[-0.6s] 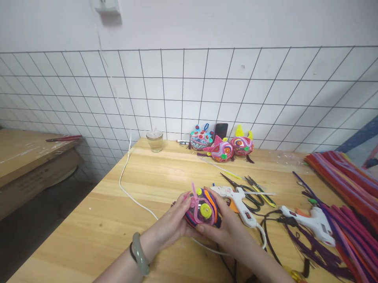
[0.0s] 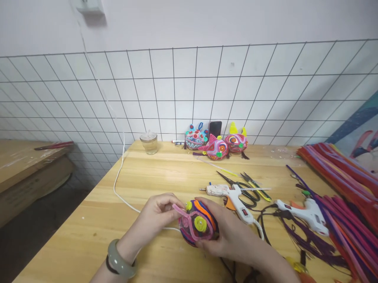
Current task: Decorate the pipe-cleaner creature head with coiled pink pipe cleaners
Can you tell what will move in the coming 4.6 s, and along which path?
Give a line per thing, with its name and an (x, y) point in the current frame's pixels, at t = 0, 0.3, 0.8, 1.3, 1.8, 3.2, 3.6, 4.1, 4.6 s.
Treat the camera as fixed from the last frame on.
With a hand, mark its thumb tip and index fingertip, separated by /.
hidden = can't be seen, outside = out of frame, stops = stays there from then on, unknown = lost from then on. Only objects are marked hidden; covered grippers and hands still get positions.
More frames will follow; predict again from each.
purple striped creature head with yellow eyes: (198, 222) (198, 222) (197, 222) (197, 224) (198, 226) (200, 226) (199, 224) (198, 223) (200, 208)
pink pipe cleaner: (183, 214) (182, 219) (175, 229) (178, 225) (171, 232) (179, 234) (181, 230) (182, 219) (190, 198)
left hand: (187, 210)/(186, 212) (181, 208)/(186, 225) (191, 220)/(185, 224) (189, 218)/(183, 222) (188, 222)/(181, 226) (188, 231)/(183, 233) (188, 227)/(184, 230) (189, 220)/(185, 221) (188, 210)/(176, 180)
right hand: (201, 243)/(192, 212) (200, 242)/(192, 212) (197, 240)/(192, 210) (200, 243)/(192, 210) (205, 245)/(192, 211) (204, 243)/(194, 206) (201, 239)/(195, 204) (195, 235)/(192, 204) (197, 219)/(205, 188)

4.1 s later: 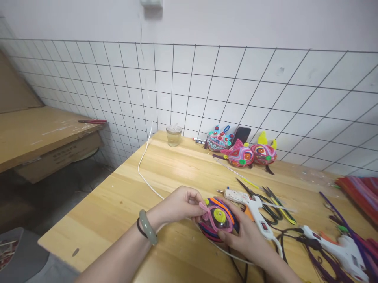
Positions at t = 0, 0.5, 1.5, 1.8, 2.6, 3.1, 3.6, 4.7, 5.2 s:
purple striped creature head with yellow eyes: (217, 219) (222, 206) (208, 203) (209, 202) (209, 200) (210, 200) (211, 201) (207, 196) (205, 193)
pink pipe cleaner: (206, 210) (211, 194) (221, 188) (224, 192) (225, 199) (225, 198) (226, 202) (228, 201) (207, 185)
left hand: (215, 212)/(207, 213) (214, 204)/(199, 174) (210, 190)/(205, 182) (220, 209)/(212, 187) (217, 212)/(210, 183) (216, 210)/(210, 182) (213, 212)/(210, 182) (208, 205)/(206, 176) (211, 198)/(202, 176)
right hand: (214, 229)/(212, 201) (218, 216)/(228, 190) (220, 208)/(223, 197) (222, 209)/(224, 196) (220, 210)/(219, 198) (220, 211)/(219, 198) (219, 211)/(220, 195) (228, 211)/(228, 220) (244, 213)/(236, 207)

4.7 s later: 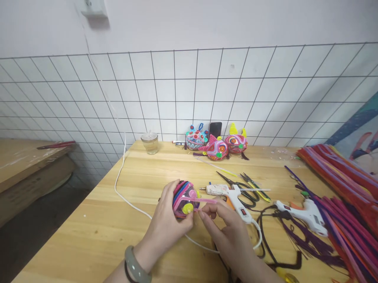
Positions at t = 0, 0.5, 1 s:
pink pipe cleaner: (202, 201) (183, 189) (171, 179)
left hand: (187, 210)/(181, 181) (187, 202)/(178, 181) (177, 195)/(175, 179)
right hand: (203, 211)/(204, 221) (215, 210)/(206, 207) (242, 199)/(249, 212)

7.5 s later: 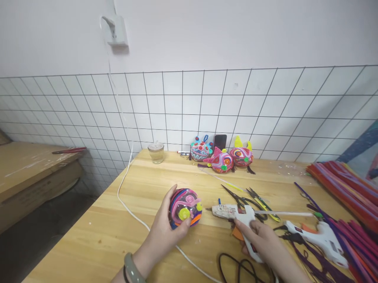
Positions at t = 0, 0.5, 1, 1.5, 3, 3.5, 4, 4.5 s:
purple striped creature head with yellow eyes: (185, 208) (188, 210) (189, 211) (189, 212) (201, 227) (200, 228) (202, 231) (203, 232)
pink pipe cleaner: (187, 201) (189, 196) (192, 199) (193, 200) (223, 232) (224, 232) (223, 229) (227, 236)
worn white hot glue gun: (242, 219) (250, 226) (246, 231) (247, 231) (240, 219) stops
left hand: (188, 215)/(177, 187) (188, 211)/(181, 191) (190, 215)/(183, 193) (191, 215)/(184, 193) (204, 246)/(200, 205) (203, 245)/(203, 207) (204, 247)/(204, 208) (205, 249)/(207, 211)
right hand: (234, 220)/(249, 238) (246, 233)/(242, 245) (245, 246)/(234, 232) (246, 244)/(235, 234) (222, 246)/(217, 239) (223, 244)/(217, 239) (226, 244)/(217, 233) (226, 247)/(218, 243)

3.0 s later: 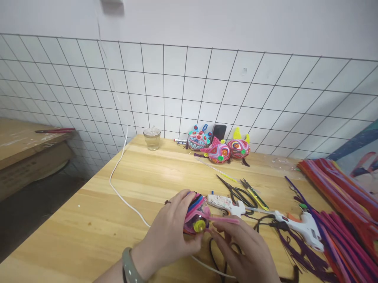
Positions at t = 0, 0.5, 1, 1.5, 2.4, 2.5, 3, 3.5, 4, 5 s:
purple striped creature head with yellow eyes: (196, 215) (195, 215) (197, 218) (197, 219) (199, 224) stops
pink pipe cleaner: (218, 219) (219, 220) (218, 217) (222, 224) (223, 227) (224, 228) (223, 228) (219, 231) (219, 231) (211, 235)
left hand: (196, 232)/(196, 193) (196, 231)/(199, 195) (197, 233)/(200, 197) (199, 235)/(203, 199) (198, 241)/(205, 204) (198, 241)/(206, 205) (200, 243)/(208, 206) (202, 239)/(207, 208) (202, 236)/(207, 209) (207, 233)/(206, 210)
right hand: (216, 233)/(211, 226) (217, 231)/(211, 226) (221, 231)/(212, 221) (220, 234)/(213, 230) (220, 228)/(212, 229) (219, 228)/(212, 229) (219, 229)/(212, 230) (217, 231)/(213, 235) (217, 230)/(210, 235) (218, 230)/(206, 231)

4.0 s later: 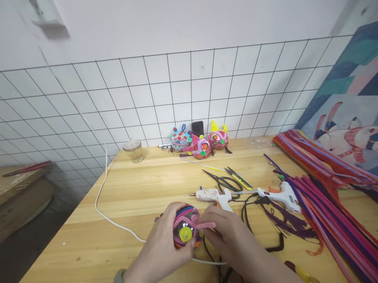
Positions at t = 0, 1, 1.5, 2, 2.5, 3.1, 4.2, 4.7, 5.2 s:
purple striped creature head with yellow eyes: (186, 226) (184, 225) (182, 222) (180, 218) (182, 220) (166, 210) (157, 207) stops
pink pipe cleaner: (203, 226) (194, 232) (182, 242) (179, 247) (187, 245) (167, 236) (157, 224) (146, 207) (146, 203)
black scissors: (221, 182) (221, 182) (221, 182) (221, 182) (221, 182) (221, 182) (239, 159) (204, 212) (194, 209)
left hand: (190, 236)/(191, 208) (192, 232)/(190, 209) (190, 227)/(185, 206) (183, 222)/(178, 201) (187, 228)/(182, 203) (170, 216)/(160, 192) (160, 212)/(153, 188) (151, 204)/(149, 187) (153, 204)/(152, 189)
right hand: (200, 225)/(195, 232) (199, 226)/(189, 230) (195, 239)/(181, 231) (187, 245)/(180, 242) (194, 262)/(183, 257) (223, 191)/(218, 188) (232, 165)/(234, 154) (201, 224)/(190, 206) (196, 219)/(183, 205)

